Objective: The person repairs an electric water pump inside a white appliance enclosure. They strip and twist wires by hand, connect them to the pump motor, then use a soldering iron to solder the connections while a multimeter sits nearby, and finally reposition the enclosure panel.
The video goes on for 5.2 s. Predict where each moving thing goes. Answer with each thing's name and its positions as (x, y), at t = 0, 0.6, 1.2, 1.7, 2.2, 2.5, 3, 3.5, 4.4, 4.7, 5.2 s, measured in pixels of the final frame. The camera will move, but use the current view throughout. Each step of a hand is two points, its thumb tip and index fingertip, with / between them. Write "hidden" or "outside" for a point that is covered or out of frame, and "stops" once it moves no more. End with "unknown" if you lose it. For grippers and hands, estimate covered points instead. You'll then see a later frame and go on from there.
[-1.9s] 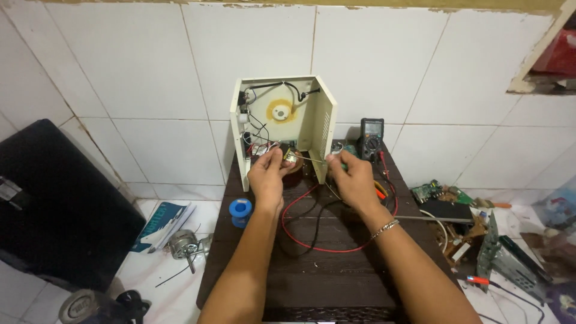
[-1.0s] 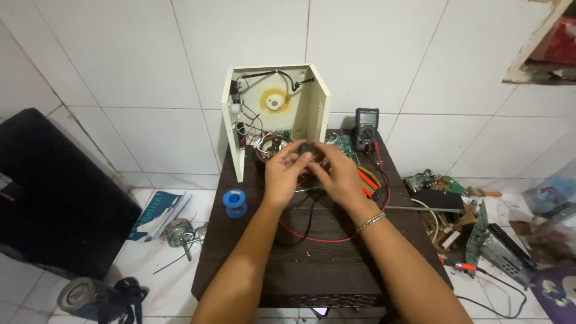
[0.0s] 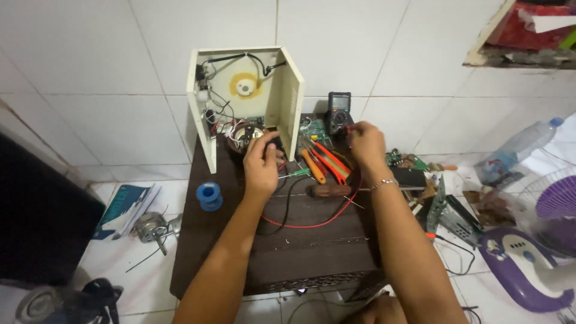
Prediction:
small black component with yellow label: (274, 142) (272, 149) (276, 147) (297, 110) (283, 92) (287, 92) (292, 103) (267, 132) (269, 148) (273, 159) (265, 157)
black multimeter probe: hidden hidden (312, 125) (309, 137) (311, 126) (329, 111) (336, 108) (315, 121) (301, 129) (297, 127) (275, 139)
red multimeter lead: (324, 223) (324, 223) (324, 223) (324, 223) (336, 217) (336, 216) (331, 220) (321, 225) (310, 225) (320, 225) (320, 225)
left hand: (271, 145)/(279, 133) (282, 150)/(272, 142) (280, 148)/(279, 140) (303, 103)/(297, 104) (292, 87)/(283, 85) (298, 86)/(287, 84) (302, 100)/(292, 97) (271, 137)/(265, 121) (275, 151)/(273, 136) (281, 159)/(280, 146) (276, 155)/(273, 152)
right hand: (352, 134)/(349, 130) (307, 135)/(315, 135) (319, 131)/(318, 129) (314, 141)/(312, 136) (319, 136)/(316, 131) (340, 124)/(329, 124) (337, 119)/(338, 109) (313, 126)/(318, 119) (284, 140)/(292, 132) (286, 139)/(298, 133) (294, 134)/(300, 125)

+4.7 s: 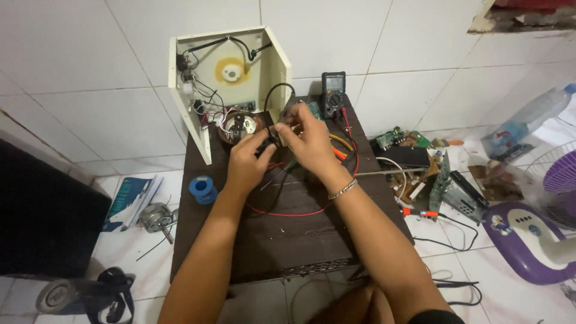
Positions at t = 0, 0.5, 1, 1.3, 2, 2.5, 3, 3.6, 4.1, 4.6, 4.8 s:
small black component with yellow label: (265, 147) (257, 144) (231, 138) (225, 134) (226, 128) (238, 121) (244, 121) stops
black multimeter probe: (286, 112) (266, 125) (225, 102) (213, 101) (207, 95) (213, 87) (217, 93) (215, 97) (215, 95) (213, 93) (211, 92)
red multimeter lead: (315, 212) (315, 212) (315, 212) (323, 206) (302, 216) stops
left hand: (273, 146)/(270, 133) (268, 142)/(264, 139) (240, 123)/(245, 123) (234, 124)/(235, 126) (234, 115)/(239, 113) (243, 108)/(247, 108) (240, 111)/(246, 109) (236, 111)/(245, 108) stops
right hand: (276, 126)/(287, 118) (283, 119)/(290, 110) (318, 158)/(309, 157) (345, 161)/(338, 156) (279, 109)/(272, 96) (259, 125)/(260, 121) (260, 125)/(262, 123) (260, 129)/(261, 126) (261, 129)/(263, 126) (267, 127)/(267, 123) (258, 133)/(258, 128)

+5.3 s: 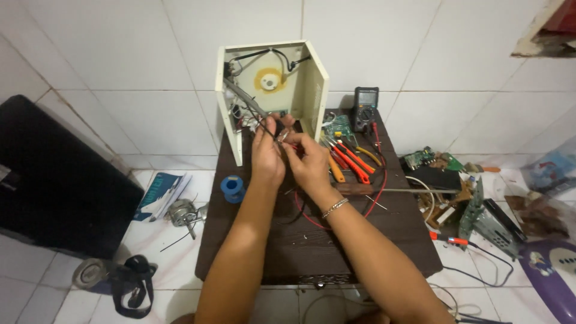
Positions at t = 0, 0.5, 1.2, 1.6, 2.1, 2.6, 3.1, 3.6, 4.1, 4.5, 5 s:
small black component with yellow label: (279, 129) (276, 128) (278, 127) (287, 132) (298, 143) (290, 133) (299, 151) (288, 163) (281, 165) stops
black multimeter probe: (248, 102) (246, 102) (248, 102) (255, 109) (388, 108) (327, 129) hidden hidden hidden hidden hidden
red multimeter lead: (324, 229) (325, 229) (324, 225) (334, 231) (340, 233) stops
blue solder spool: (233, 189) (233, 189) (233, 189) (233, 189) (233, 189) (233, 189) (233, 189) (233, 189) (233, 189) (231, 186) (223, 182)
orange soldering iron: (445, 238) (445, 238) (445, 238) (445, 238) (445, 238) (445, 238) (445, 238) (445, 238) (445, 238) (445, 238) (457, 238)
left hand: (268, 119)/(276, 115) (266, 118)/(274, 114) (268, 118)/(275, 115) (279, 120)/(285, 120) (305, 146)/(304, 141) (285, 130)/(290, 125) (291, 149)/(285, 154) (282, 183)/(276, 185) (271, 178)/(266, 178) (248, 182)/(226, 176) (240, 190)/(219, 175)
right hand: (283, 146)/(284, 141) (283, 145)/(283, 141) (281, 146)/(283, 141) (309, 133)/(309, 136) (370, 111)/(366, 111) (331, 128)/(327, 118) (305, 159)/(303, 151) (294, 169)/(296, 163) (289, 167)/(294, 156) (519, 176)/(523, 169) (474, 239)/(463, 245)

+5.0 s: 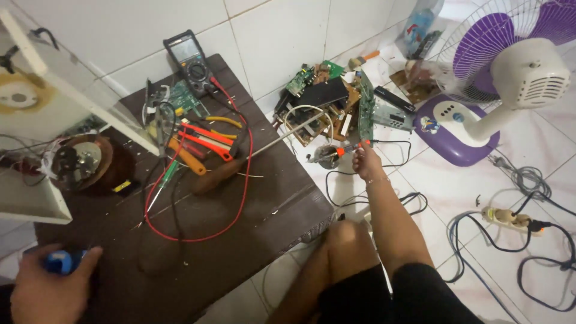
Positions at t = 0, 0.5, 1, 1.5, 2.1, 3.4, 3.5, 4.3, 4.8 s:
blue solder spool: (63, 262) (82, 268) (67, 253) (79, 247) (86, 254) (86, 257) (86, 258) (90, 256) (91, 256)
orange soldering iron: (351, 148) (376, 142) (227, 120) (151, 156) (150, 163) (141, 171) (140, 172) (146, 170) (142, 172)
left hand: (93, 256)/(52, 258) (98, 259)/(72, 259) (71, 242)/(65, 249) (82, 232)/(81, 240) (85, 237)/(89, 241) (84, 239)/(91, 244) (83, 239)/(89, 245) (89, 239)/(93, 244) (90, 240)/(94, 245)
right hand: (365, 139)/(360, 150) (383, 138)/(376, 138) (247, 102)/(242, 100) (148, 142)/(152, 151) (142, 150)/(147, 160) (131, 162)/(133, 175) (130, 164)/(134, 178) (135, 158)/(139, 173) (131, 162)/(137, 178)

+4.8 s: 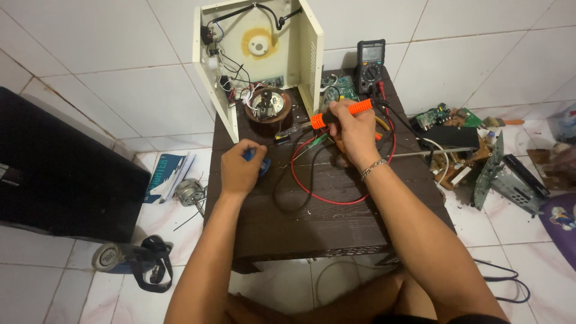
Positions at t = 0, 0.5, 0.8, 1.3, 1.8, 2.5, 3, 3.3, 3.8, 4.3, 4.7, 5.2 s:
blue solder spool: (256, 159) (254, 159) (255, 159) (255, 158) (256, 158) (263, 152) (269, 151) stops
orange soldering iron: (331, 116) (330, 116) (331, 116) (332, 116) (330, 116) (343, 114) (342, 113) stops
left hand: (262, 147)/(261, 153) (262, 147)/(260, 152) (261, 146)/(260, 152) (261, 146)/(260, 151) (261, 146)/(260, 152) (272, 143)/(268, 145) stops
right hand: (333, 104)/(331, 118) (333, 104)/(331, 117) (333, 104)/(331, 118) (334, 104)/(332, 116) (334, 105)/(332, 118) (350, 100)/(347, 109) (345, 100)/(343, 112) (344, 100)/(341, 111) stops

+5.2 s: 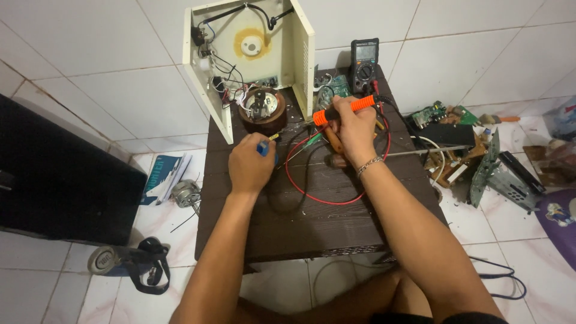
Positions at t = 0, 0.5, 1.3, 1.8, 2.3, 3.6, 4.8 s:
blue solder spool: (265, 150) (263, 150) (265, 151) (264, 151) (264, 151) (266, 151) (254, 168)
left hand: (271, 142)/(268, 145) (268, 144)/(266, 147) (270, 144)/(267, 146) (268, 144)/(266, 148) (269, 144)/(267, 149) (271, 144)/(269, 148) (244, 149)/(243, 147)

